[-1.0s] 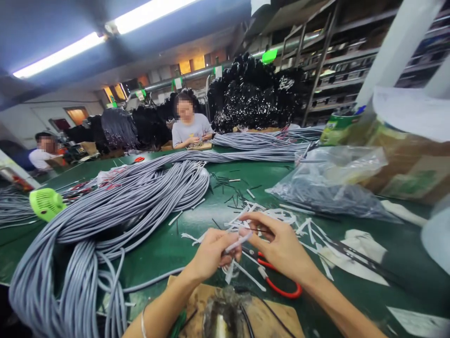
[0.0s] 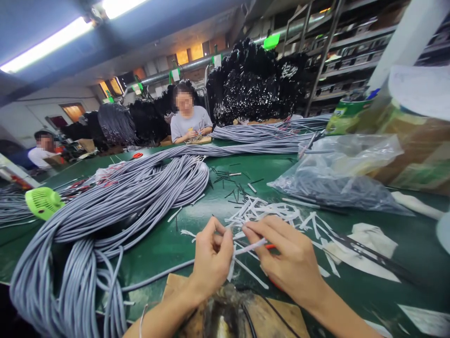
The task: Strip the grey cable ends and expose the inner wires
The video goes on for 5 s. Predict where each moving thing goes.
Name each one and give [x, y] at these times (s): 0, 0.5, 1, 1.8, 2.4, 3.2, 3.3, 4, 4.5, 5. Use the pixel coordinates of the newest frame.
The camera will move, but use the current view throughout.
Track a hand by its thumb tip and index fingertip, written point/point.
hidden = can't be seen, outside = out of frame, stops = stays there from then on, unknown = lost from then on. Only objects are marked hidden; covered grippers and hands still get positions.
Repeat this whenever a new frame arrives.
grey cable: [240, 251] [250, 277] [242, 253] [227, 240] [224, 226] [207, 236] [207, 237] [231, 239] [215, 222] [238, 248]
thin dark blade: hidden hidden hidden [262, 236] [256, 239] [274, 230] [272, 230] [261, 237] [272, 219] [283, 243]
left hand: [232, 229]/[224, 243] [249, 246]/[244, 256] [236, 231]/[234, 240] [227, 213]/[222, 225] [224, 211]/[233, 216] [223, 209]/[220, 221] [209, 200]/[208, 213] [250, 245]/[245, 214] [216, 221]/[225, 218] [253, 243]/[257, 255]
right hand: [249, 227]/[244, 230] [258, 216]/[255, 223] [252, 229]/[245, 229] [239, 234]/[233, 228] [239, 231]/[242, 245] [249, 221]/[249, 229] [250, 221]/[250, 230] [235, 230]/[251, 254] [251, 213]/[260, 232] [254, 227]/[261, 246]

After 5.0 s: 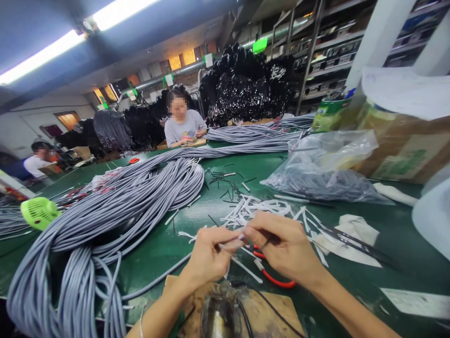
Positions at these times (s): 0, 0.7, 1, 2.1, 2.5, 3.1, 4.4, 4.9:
grey cable: [229, 243] [230, 238] [222, 232] [218, 231] [220, 231] [221, 239] [222, 237] [225, 233]
thin dark blade: [267, 236] [255, 230] [256, 227] [258, 239] [257, 239] [261, 228] [256, 227] [262, 226]
left hand: [242, 238]/[247, 249] [234, 242]/[239, 242] [224, 228]/[231, 230] [223, 231]/[228, 219] [224, 232]/[230, 221] [227, 234]/[238, 233] [229, 233]/[233, 240] [228, 231]/[233, 237]
right hand: [241, 222]/[249, 240] [232, 217]/[254, 239] [234, 217]/[240, 234] [237, 225]/[239, 243] [239, 223]/[239, 239] [236, 223]/[237, 220] [233, 224]/[241, 239] [241, 220]/[232, 220]

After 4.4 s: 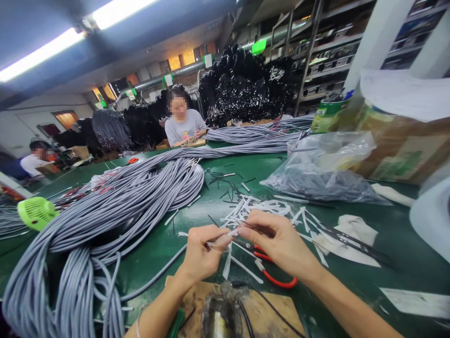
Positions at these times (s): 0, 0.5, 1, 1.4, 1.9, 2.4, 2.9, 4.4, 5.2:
grey cable: [224, 238] [226, 235] [228, 236] [218, 226] [226, 234] [218, 224] [229, 240] [204, 235] [209, 248]
red-handled scissors: [267, 266] [267, 266] [267, 266] [267, 266] [267, 266] [267, 266] [267, 266] [253, 231] [250, 248]
thin dark blade: [259, 228] [264, 227] [264, 235] [263, 234] [256, 227] [250, 220] [273, 213] hidden hidden
left hand: [231, 234]/[235, 242] [229, 233]/[234, 238] [232, 235]/[237, 233] [218, 225]/[219, 219] [228, 234]/[233, 234] [222, 222]/[221, 219] [235, 243]/[239, 247] [203, 225]/[212, 235] [222, 249]/[222, 261]
right hand: [235, 226]/[243, 240] [243, 222]/[234, 222] [246, 231]/[241, 238] [245, 237]/[249, 247] [244, 231]/[241, 242] [233, 221]/[240, 237] [250, 212]/[253, 227] [244, 224]/[246, 224] [235, 240]/[252, 249]

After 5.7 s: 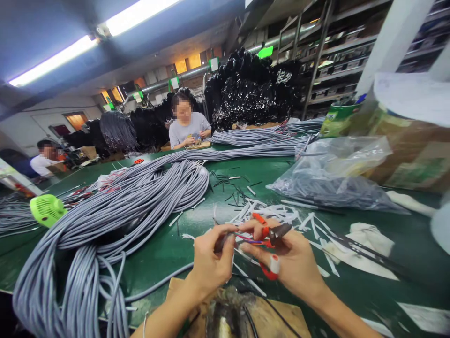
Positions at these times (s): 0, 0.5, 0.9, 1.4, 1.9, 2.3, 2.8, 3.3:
grey cable: [225, 238] [228, 244] [223, 236] [228, 238] [225, 239] [208, 225] [216, 233] [217, 238]
red-handled scissors: [269, 244] [269, 237] [263, 242] [269, 228] [277, 232] [262, 237] [253, 247] [248, 252]
left hand: [232, 238]/[239, 232] [242, 238]/[238, 244] [230, 225]/[228, 233] [242, 242]/[237, 237] [240, 240]/[229, 238] [220, 224]/[214, 229] [219, 232]/[232, 238] [217, 238]/[231, 250]
right hand: [243, 243]/[255, 243] [246, 230]/[259, 236] [237, 236]/[253, 241] [243, 226]/[258, 229] [247, 223]/[261, 229] [240, 225]/[258, 235] [233, 236]/[256, 249] [238, 239]/[248, 247]

